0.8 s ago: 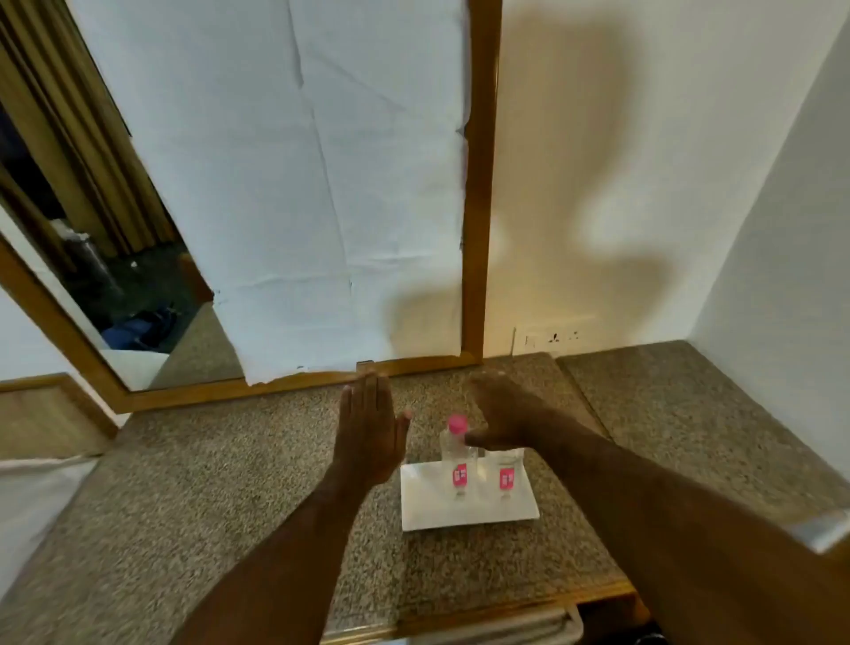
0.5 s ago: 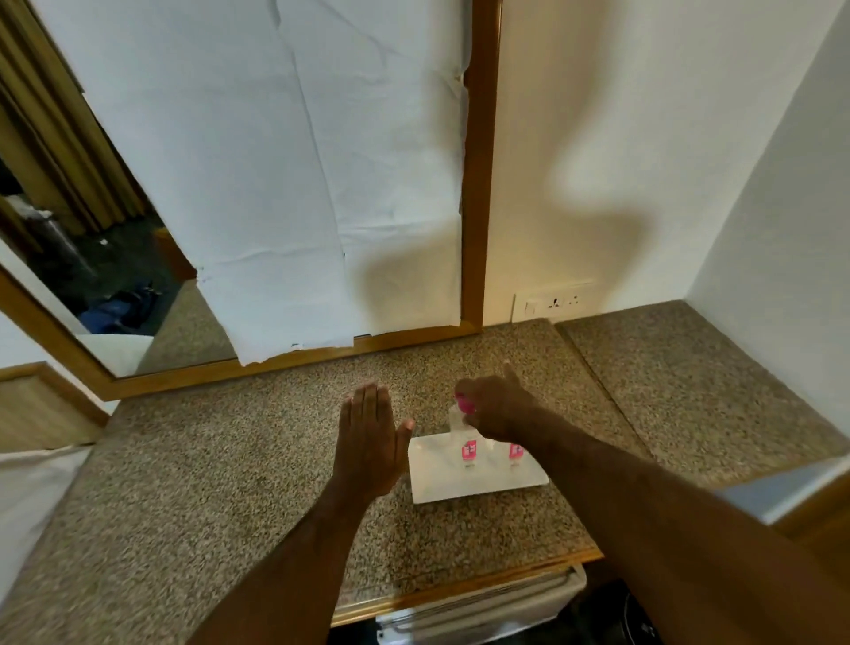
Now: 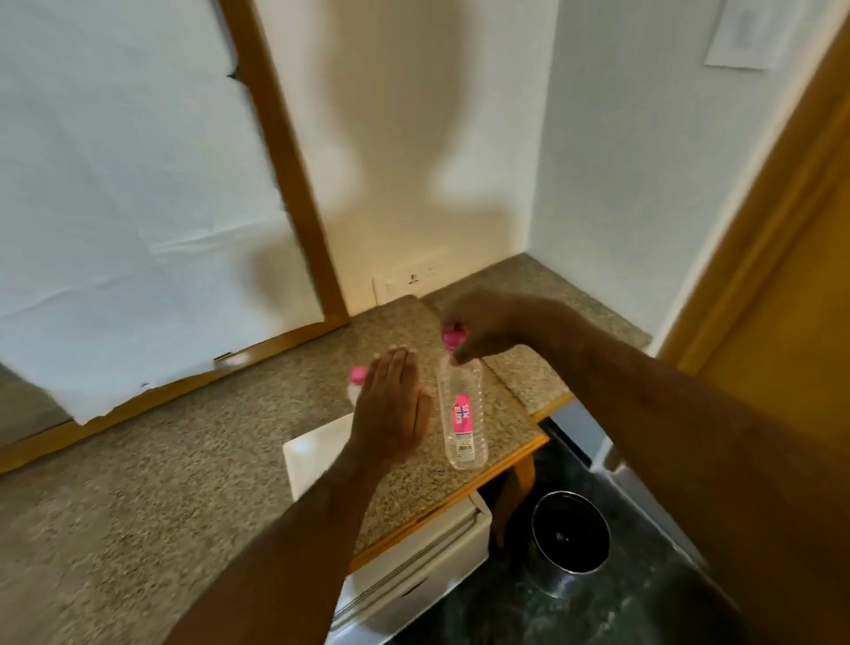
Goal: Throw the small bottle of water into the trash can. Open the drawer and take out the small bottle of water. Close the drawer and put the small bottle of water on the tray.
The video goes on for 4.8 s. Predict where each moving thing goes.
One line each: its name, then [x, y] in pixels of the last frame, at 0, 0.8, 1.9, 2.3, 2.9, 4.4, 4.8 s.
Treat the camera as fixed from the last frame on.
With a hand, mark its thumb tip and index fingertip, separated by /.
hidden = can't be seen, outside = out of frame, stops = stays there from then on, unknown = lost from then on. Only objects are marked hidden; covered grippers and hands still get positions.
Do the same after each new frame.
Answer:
small clear water bottle with pink cap: [461, 403] [562, 521] [575, 543] stops
white mini fridge door: [414, 580] [414, 580] [420, 569] [432, 600] [524, 635] [562, 605] [567, 613]
small clear water bottle with pink cap: hidden hidden hidden hidden [485, 596] [506, 600] [503, 606]
small clear water bottle with pink cap: hidden hidden hidden hidden [497, 618] [539, 610] [524, 636]
left hand: [422, 387]/[414, 357] [524, 427]/[506, 403] [356, 634]/[344, 619] outside outside/[470, 644] [503, 603]/[503, 591] [501, 603]/[492, 583]
right hand: [451, 361]/[452, 343] [570, 511]/[573, 498] [391, 611]/[394, 585] outside/[416, 626] outside [536, 616]/[547, 606] [598, 582]/[576, 552]

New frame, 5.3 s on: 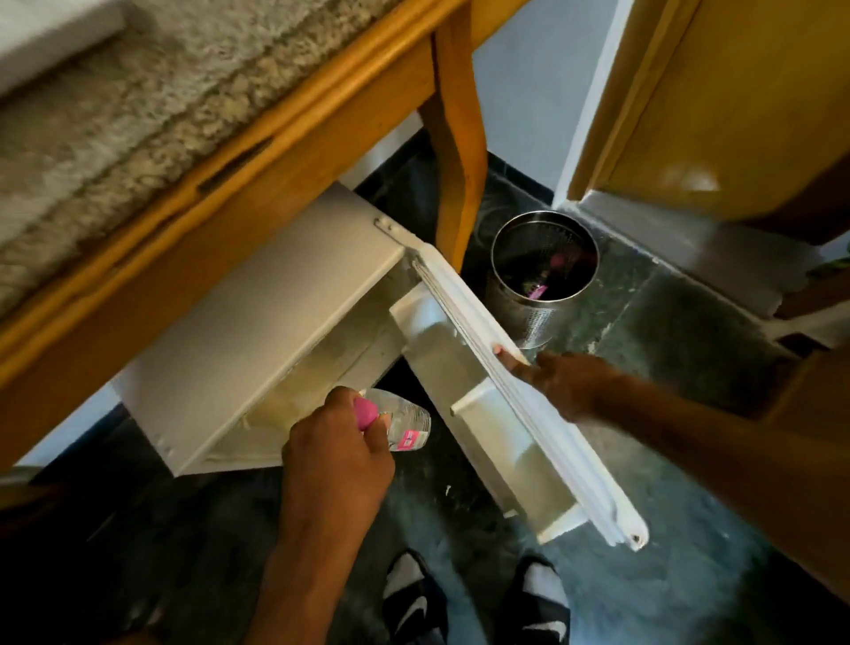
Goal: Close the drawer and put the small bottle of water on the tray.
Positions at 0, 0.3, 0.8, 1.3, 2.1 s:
white mini fridge door: [511, 399] [397, 418] [330, 356] [62, 556] [62, 556]
small clear water bottle with pink cap: [392, 420] [296, 421] [226, 416] outside hidden
small clear water bottle with pink cap: [478, 424] [467, 451] [383, 410] [195, 379] hidden
left hand: [376, 419]/[360, 405] [295, 420]/[266, 405] [232, 425]/[194, 406] outside unknown
right hand: [529, 398]/[492, 344] [458, 439]/[404, 371] [319, 379]/[345, 360] [146, 287]/[134, 282] unknown

